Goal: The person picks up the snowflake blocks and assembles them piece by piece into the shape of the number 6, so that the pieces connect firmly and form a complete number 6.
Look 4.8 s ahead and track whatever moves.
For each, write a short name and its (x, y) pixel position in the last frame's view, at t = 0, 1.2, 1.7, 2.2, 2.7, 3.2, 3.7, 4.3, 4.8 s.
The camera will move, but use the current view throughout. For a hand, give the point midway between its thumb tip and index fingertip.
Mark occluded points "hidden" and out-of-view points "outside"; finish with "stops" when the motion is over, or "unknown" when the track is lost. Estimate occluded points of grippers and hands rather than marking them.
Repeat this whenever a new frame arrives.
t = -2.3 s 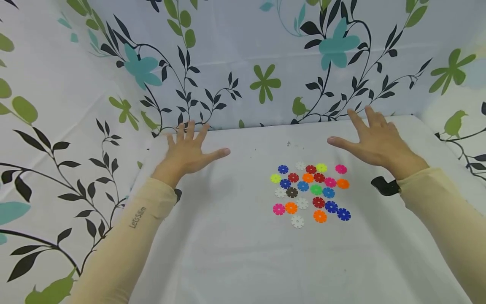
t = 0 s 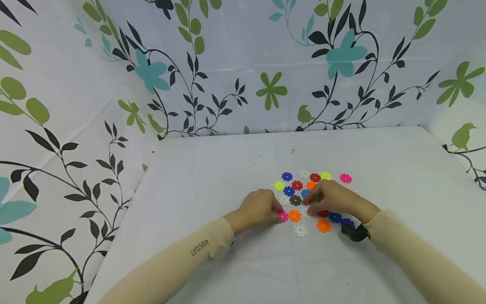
pink snowflake block: (283, 216) (268, 197) (269, 198) (269, 199) (267, 200) (265, 196) (264, 206) (251, 198) (246, 197)
white snowflake block: (305, 210) (291, 196) (280, 185) (276, 187) (272, 188) (269, 188) (269, 192) (251, 185) (244, 184)
left hand: (277, 215) (262, 194) (263, 195) (264, 196) (263, 195) (261, 192) (265, 192) (249, 187) (242, 187)
right hand: (300, 208) (287, 200) (276, 187) (274, 187) (270, 187) (266, 186) (267, 188) (285, 165) (293, 169)

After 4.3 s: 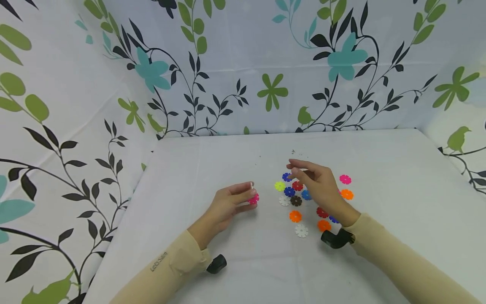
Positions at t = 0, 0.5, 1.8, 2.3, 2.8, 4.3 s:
pink snowflake block: (254, 198) (249, 197) (244, 194) (255, 208) (258, 212) (256, 207)
white snowflake block: (253, 186) (246, 184) hidden (259, 197) stops
brown snowflake block: (296, 200) (296, 200) (291, 200) (274, 190) (265, 190) (261, 188)
left hand: (250, 188) (244, 187) (247, 191) (255, 197) (258, 201) (260, 197)
right hand: (287, 166) (295, 170) (287, 198) (273, 187) (265, 186) (259, 188)

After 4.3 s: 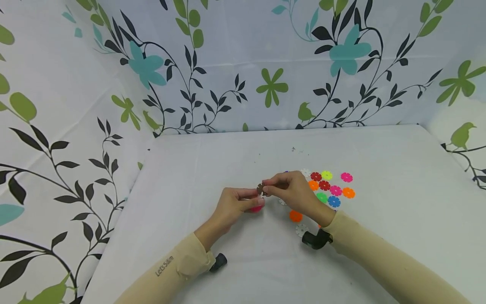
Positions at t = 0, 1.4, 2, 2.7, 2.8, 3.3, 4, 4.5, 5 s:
pink snowflake block: (256, 208) (251, 208) (254, 206) (254, 207) (254, 208) (254, 209) (259, 214) stops
orange snowflake block: (314, 185) (314, 185) (314, 185) (313, 185) (313, 185) (314, 188) (291, 188) (276, 191) (274, 191)
left hand: (260, 197) (251, 189) (250, 187) (250, 188) (250, 189) (250, 189) (256, 194) (260, 195) (262, 196)
right hand: (259, 188) (306, 157) (312, 169) (309, 185) (309, 185) (309, 188) (286, 185) (274, 187) (271, 188)

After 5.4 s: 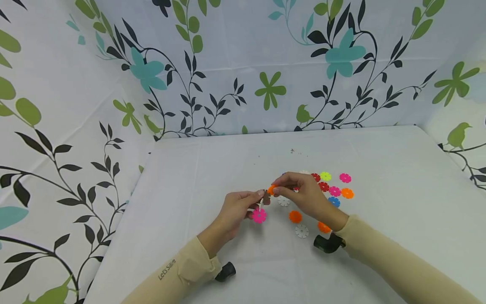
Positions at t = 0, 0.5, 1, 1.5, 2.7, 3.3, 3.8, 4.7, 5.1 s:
pink snowflake block: (259, 215) (261, 219) (268, 225) (267, 224) (268, 213) (269, 213) (271, 216) (271, 223) (267, 221)
white snowflake block: (261, 205) (263, 208) (267, 216) (263, 214) (265, 209) (264, 207) (267, 211) (270, 217) (269, 216)
orange snowflake block: (271, 190) (270, 193) (269, 196) (264, 194) (262, 190) (259, 188) (266, 190) (273, 198) (272, 200)
red snowflake block: (323, 187) (323, 187) (323, 187) hidden (322, 186) (323, 187) (295, 187) (279, 188) (278, 189)
left hand: (262, 196) (263, 197) (266, 195) (262, 196) (262, 191) (258, 191) (264, 194) (270, 200) (271, 201)
right hand: (269, 189) (268, 192) (269, 195) (295, 169) (317, 189) (317, 188) (293, 185) (279, 185) (279, 186)

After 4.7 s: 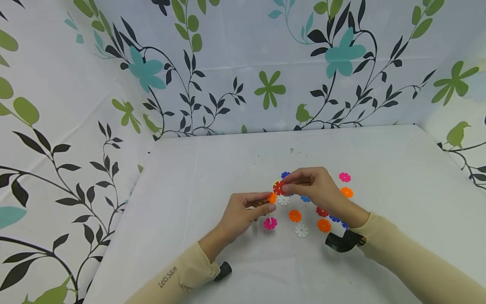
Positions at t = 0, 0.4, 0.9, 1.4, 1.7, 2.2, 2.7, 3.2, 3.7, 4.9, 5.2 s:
pink snowflake block: (270, 223) (267, 220) (268, 223) (274, 224) (275, 232) (281, 226) (280, 221) (285, 211) (284, 207) (284, 228) (285, 229)
white snowflake block: (270, 216) (269, 216) (268, 216) (271, 217) (271, 223) (274, 220) (273, 215) (277, 209) (277, 205) (277, 221) (278, 222)
red snowflake block: (279, 187) (278, 188) (275, 189) (274, 189) (272, 195) (265, 192) (262, 188) (262, 187) (263, 185) (268, 191) (270, 193)
pink snowflake block: (334, 191) (334, 191) (334, 191) (334, 191) (334, 191) (334, 191) (334, 191) (334, 191) (334, 191) (301, 184) (285, 183)
left hand: (270, 200) (270, 201) (270, 197) (269, 194) (267, 195) (259, 192) (257, 189) (257, 189) (259, 189) (263, 191) (265, 192)
right hand: (279, 185) (279, 185) (274, 187) (272, 188) (274, 187) (301, 173) (331, 168) (338, 185) (334, 187) (299, 184) (283, 183)

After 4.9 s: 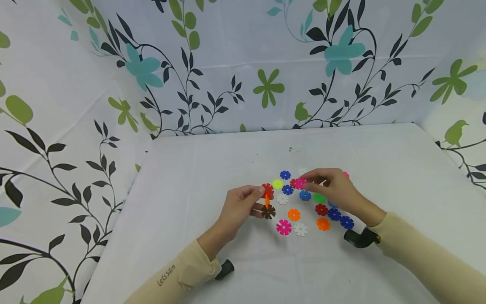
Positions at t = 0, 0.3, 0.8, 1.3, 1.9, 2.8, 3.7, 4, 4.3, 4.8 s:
pink snowflake block: (283, 227) (284, 228) (282, 232) (273, 234) (274, 240) (285, 236) (281, 210) (280, 208) (280, 204) (286, 206)
white snowflake block: (276, 220) (277, 222) (275, 225) (267, 223) (269, 228) (278, 230) (273, 210) (272, 207) (271, 204) (276, 205)
brown snowflake block: (268, 211) (269, 212) (269, 215) (263, 211) (264, 217) (270, 221) (264, 206) (264, 205) (263, 203) (267, 203)
orange snowflake block: (267, 202) (269, 203) (269, 204) (267, 202) (268, 207) (270, 214) (262, 201) (260, 199) stops
red snowflake block: (267, 191) (269, 192) (270, 193) (271, 193) (272, 198) (273, 207) (258, 192) stops
pink snowflake block: (300, 183) (284, 183) (278, 183) (278, 186) (276, 194) (276, 194) (262, 184) (259, 181) (255, 179) (255, 178)
left hand: (262, 191) (264, 191) (266, 193) (267, 192) (269, 198) (274, 196) (262, 187) (259, 183) (255, 181) (254, 179)
right hand: (298, 183) (282, 183) (279, 183) (277, 185) (277, 192) (275, 193) (306, 171) (310, 176) (308, 193) (315, 222)

